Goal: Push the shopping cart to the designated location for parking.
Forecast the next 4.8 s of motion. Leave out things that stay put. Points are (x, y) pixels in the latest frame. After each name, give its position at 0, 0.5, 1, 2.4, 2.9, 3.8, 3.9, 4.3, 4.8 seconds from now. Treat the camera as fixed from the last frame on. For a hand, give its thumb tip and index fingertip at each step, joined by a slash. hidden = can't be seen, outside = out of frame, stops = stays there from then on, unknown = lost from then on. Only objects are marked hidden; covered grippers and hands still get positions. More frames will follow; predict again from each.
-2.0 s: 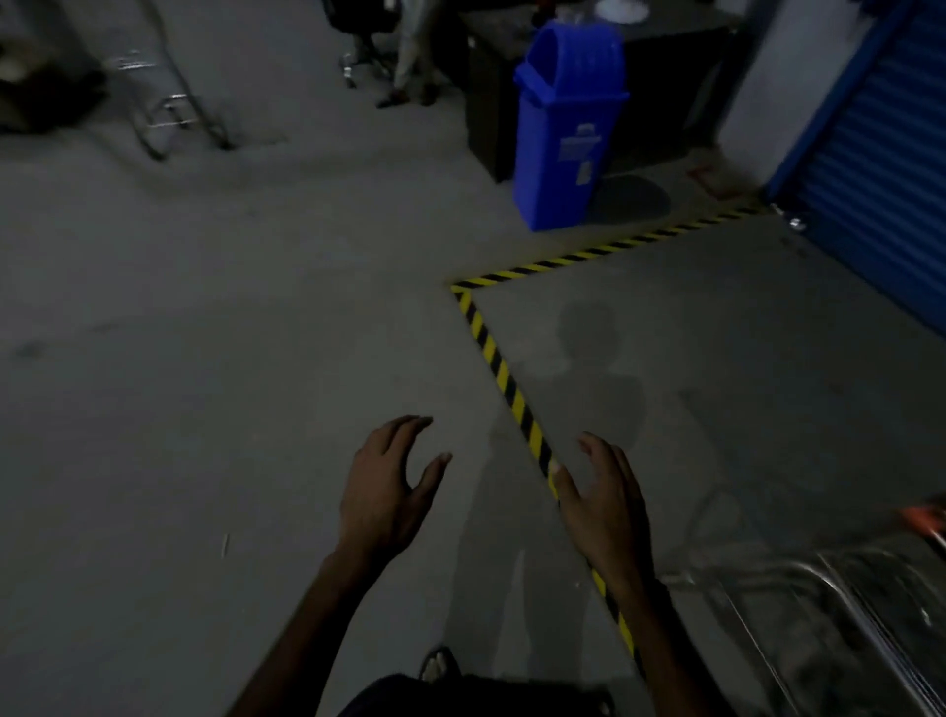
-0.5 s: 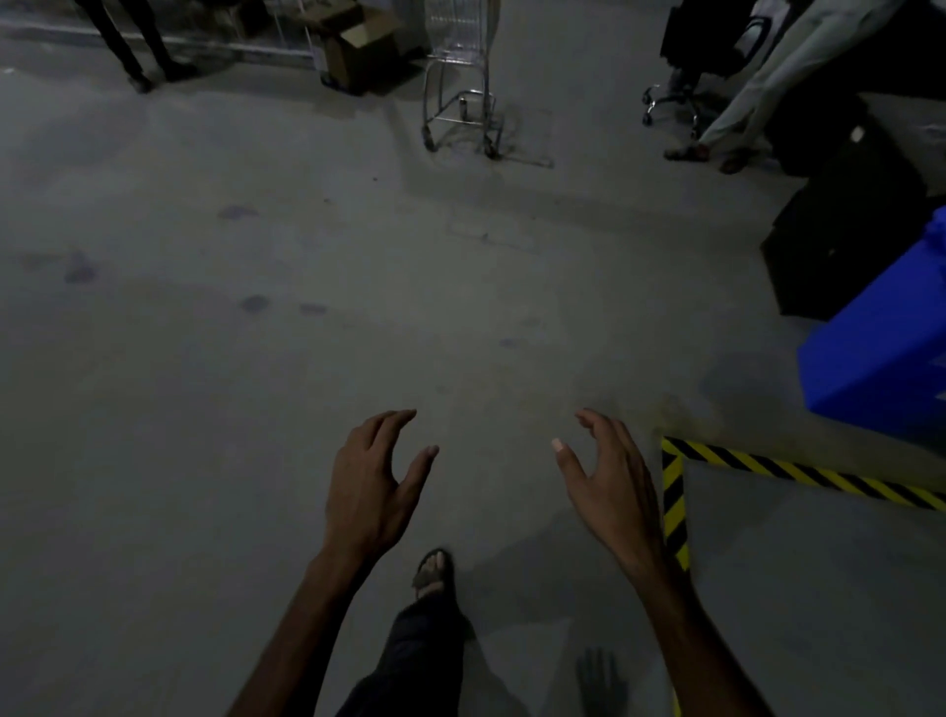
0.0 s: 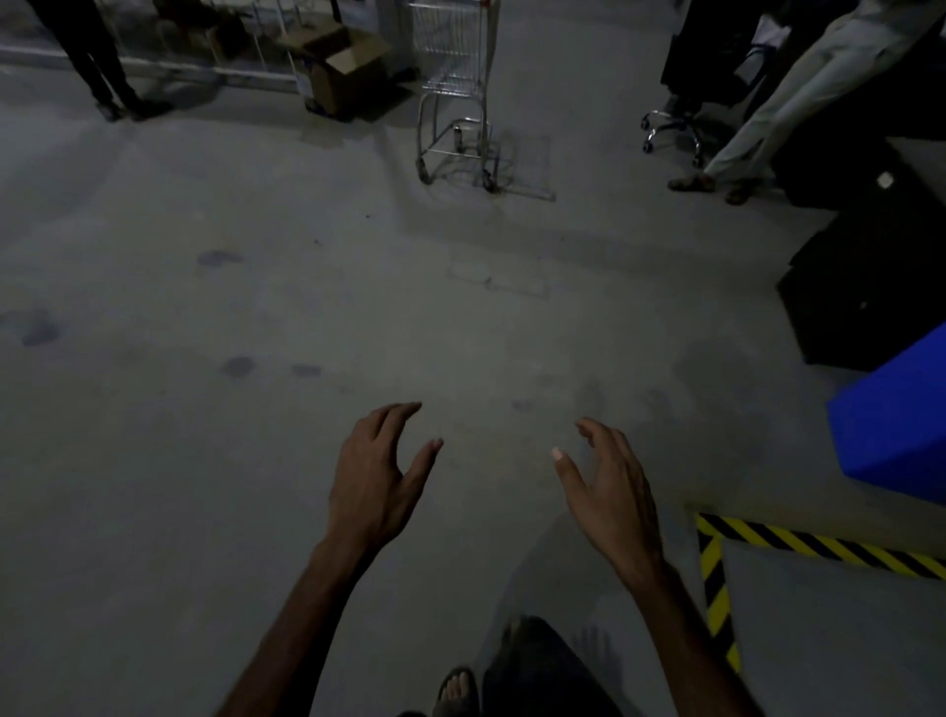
metal shopping cart with red corners and white handle label: (455, 71) (455, 71) (455, 71) (455, 71) (455, 71) outside outside outside outside
left hand: (435, 437)/(417, 406) (446, 252)/(431, 239) (410, 152)/(398, 147) (393, 17)/(386, 18) outside outside outside outside/(402, 0) outside/(402, 5)
right hand: (560, 448)/(576, 421) (531, 261)/(543, 248) (481, 159)/(492, 152) (440, 26)/(448, 25) outside outside/(460, 1) outside/(463, 9) outside/(448, 10) outside/(422, 17)

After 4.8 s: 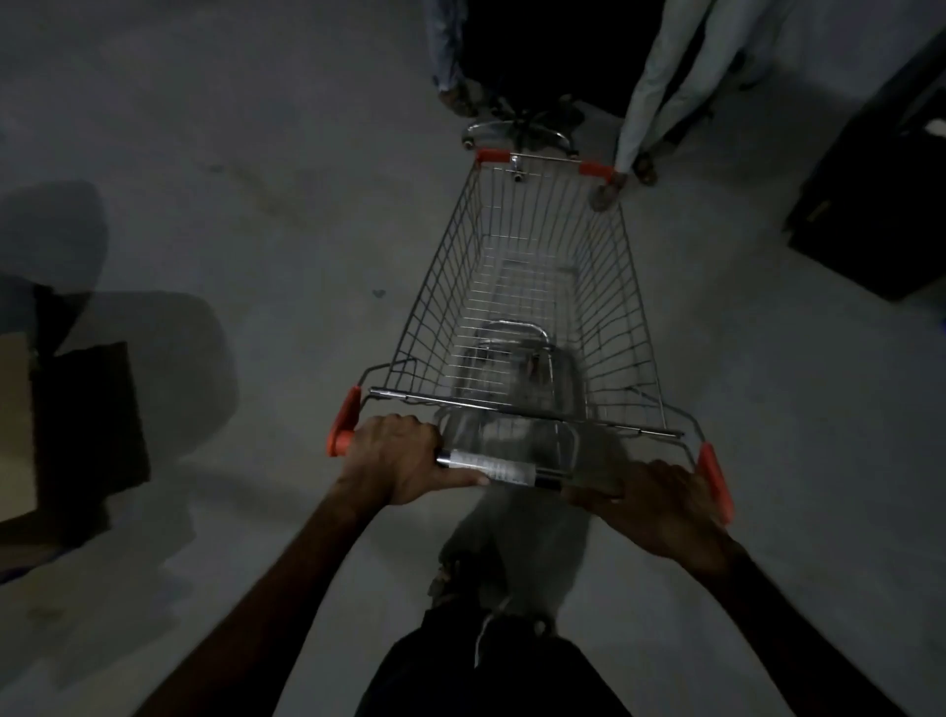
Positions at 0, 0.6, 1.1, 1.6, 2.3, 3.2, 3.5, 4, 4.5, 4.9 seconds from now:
metal shopping cart with red corners and white handle label: (525, 322) (787, 483) outside outside outside outside outside outside outside outside
left hand: (484, 483)/(420, 462) (765, 704)/(669, 608) outside outside outside outside outside outside outside outside
right hand: (568, 485)/(602, 478) outside outside outside outside outside outside outside outside outside

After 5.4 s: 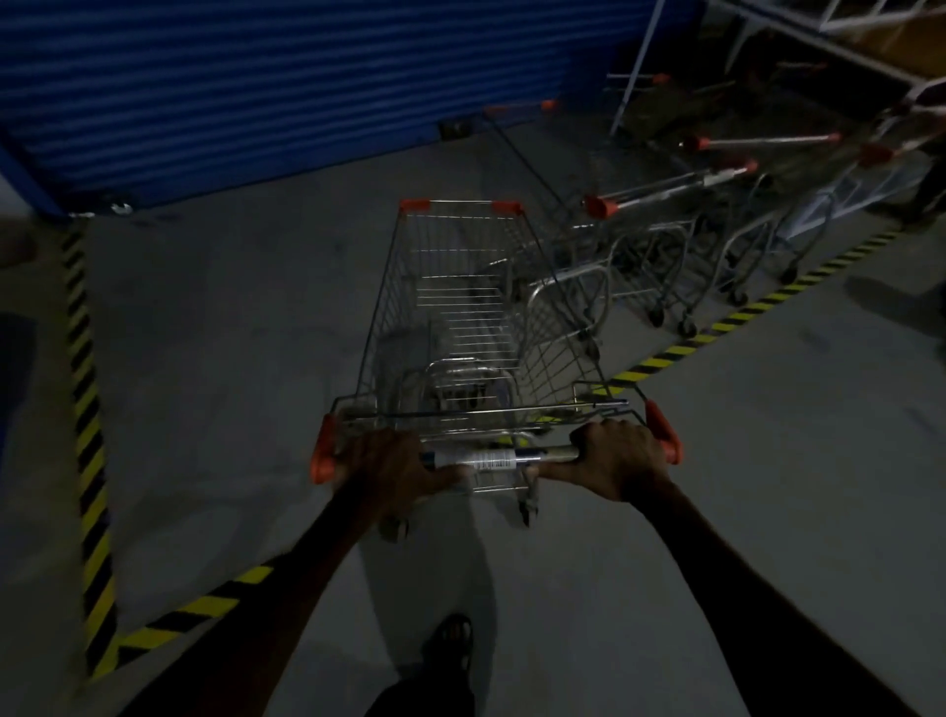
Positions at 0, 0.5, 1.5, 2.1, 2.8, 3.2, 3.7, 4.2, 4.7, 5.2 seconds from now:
metal shopping cart with red corners and white handle label: (470, 340) (448, 259) (443, 231) (438, 241) (438, 241) (438, 241) (438, 241) hidden hidden hidden
right hand: (530, 469)/(583, 459) (529, 315)/(564, 314) (542, 262)/(568, 258) (594, 254)/(594, 251) (722, 355)/(735, 357) (917, 530)/(935, 545) outside unknown

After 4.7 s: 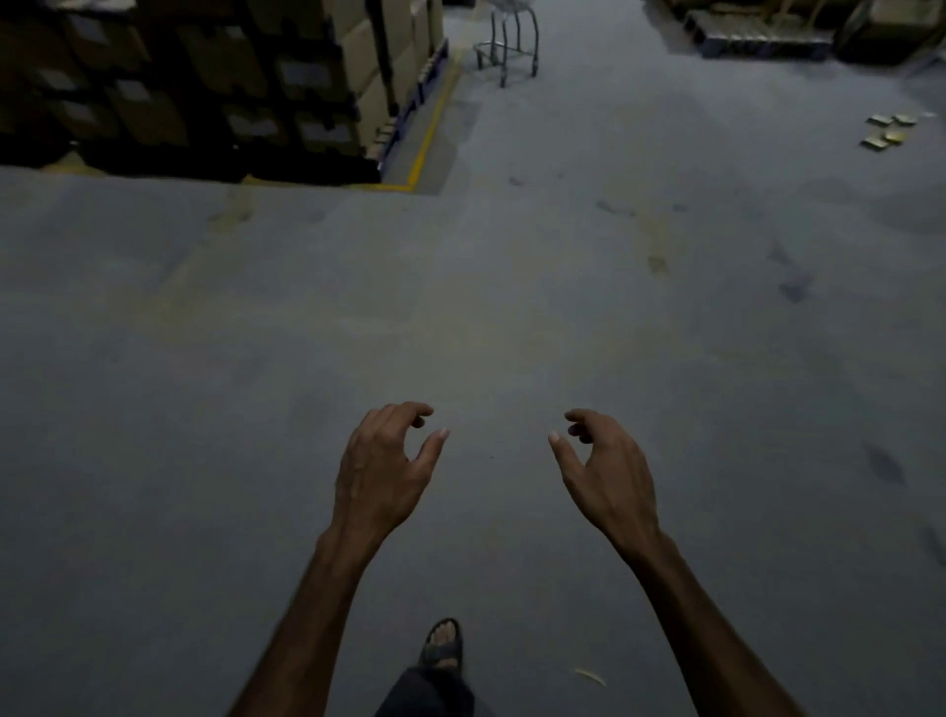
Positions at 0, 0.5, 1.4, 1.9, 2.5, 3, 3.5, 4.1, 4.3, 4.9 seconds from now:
left hand: (440, 430)/(427, 414) (455, 297)/(445, 287) (505, 149)/(497, 145) (496, 84)/(491, 82) (503, 43)/(498, 42) (504, 17)/(499, 17) outside outside outside outside
right hand: (553, 432)/(568, 414) (544, 318)/(557, 312) (564, 159)/(571, 159) (543, 90)/(550, 91) (545, 48)/(551, 49) (541, 22)/(545, 23) outside outside outside outside

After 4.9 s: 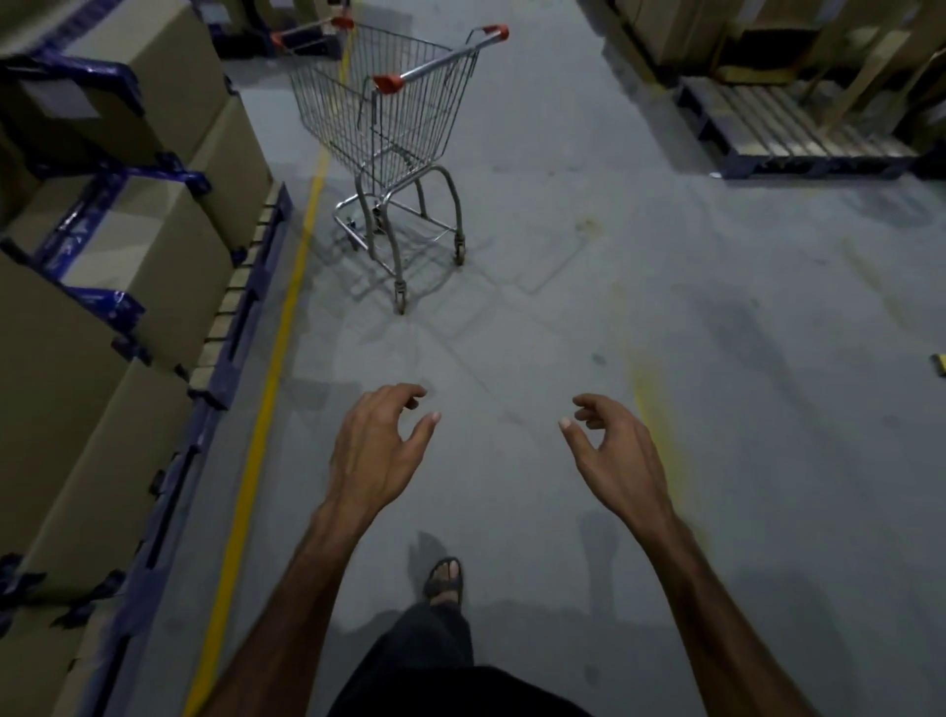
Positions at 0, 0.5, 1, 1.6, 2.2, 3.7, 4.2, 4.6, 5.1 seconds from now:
metal shopping cart with red corners: (389, 140) (389, 140) (389, 140) (389, 140) (366, 149) (370, 209) (380, 279) (422, 327) (494, 377)
left hand: (431, 414)/(419, 395) (481, 249)/(474, 236) (509, 141)/(499, 139) (465, 74)/(459, 72) (435, 56)/(425, 76) (536, 74)/(539, 103) (558, 90)/(575, 125) (558, 101)/(588, 125) (578, 128)/(613, 153)
right hand: (565, 419)/(577, 400) (566, 258)/(574, 251) (570, 148)/(574, 143) (512, 72)/(515, 67) (452, 49)/(452, 52) (534, 62)/(528, 60) (533, 78)/(511, 78) (526, 86)/(490, 96) (540, 116)/(494, 135)

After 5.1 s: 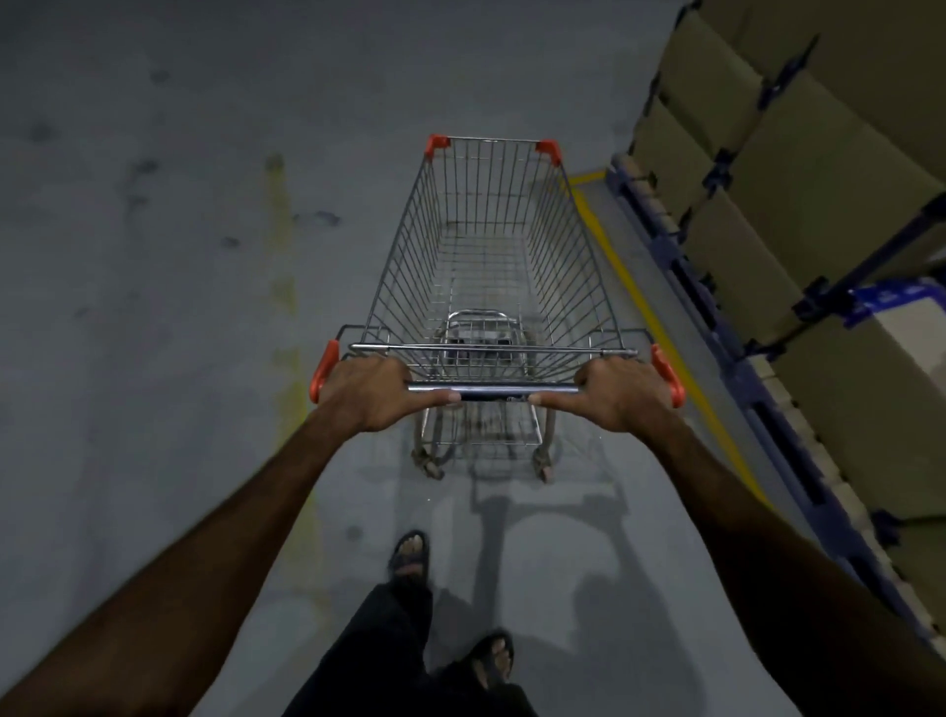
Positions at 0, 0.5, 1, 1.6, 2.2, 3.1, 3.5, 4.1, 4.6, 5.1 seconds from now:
metal shopping cart with red corners: (489, 281) (429, 176) (401, 99) (397, 7) outside outside outside outside outside outside
left hand: (458, 392)/(387, 410) (426, 278)/(371, 302) (405, 180)/(368, 217) (402, 77)/(365, 119) outside/(350, 33) outside outside outside outside outside
right hand: (532, 400)/(597, 409) (490, 277)/(547, 287) (459, 187)/(507, 199) (440, 89)/(481, 103) (402, 16)/(436, 27) outside outside outside outside outside

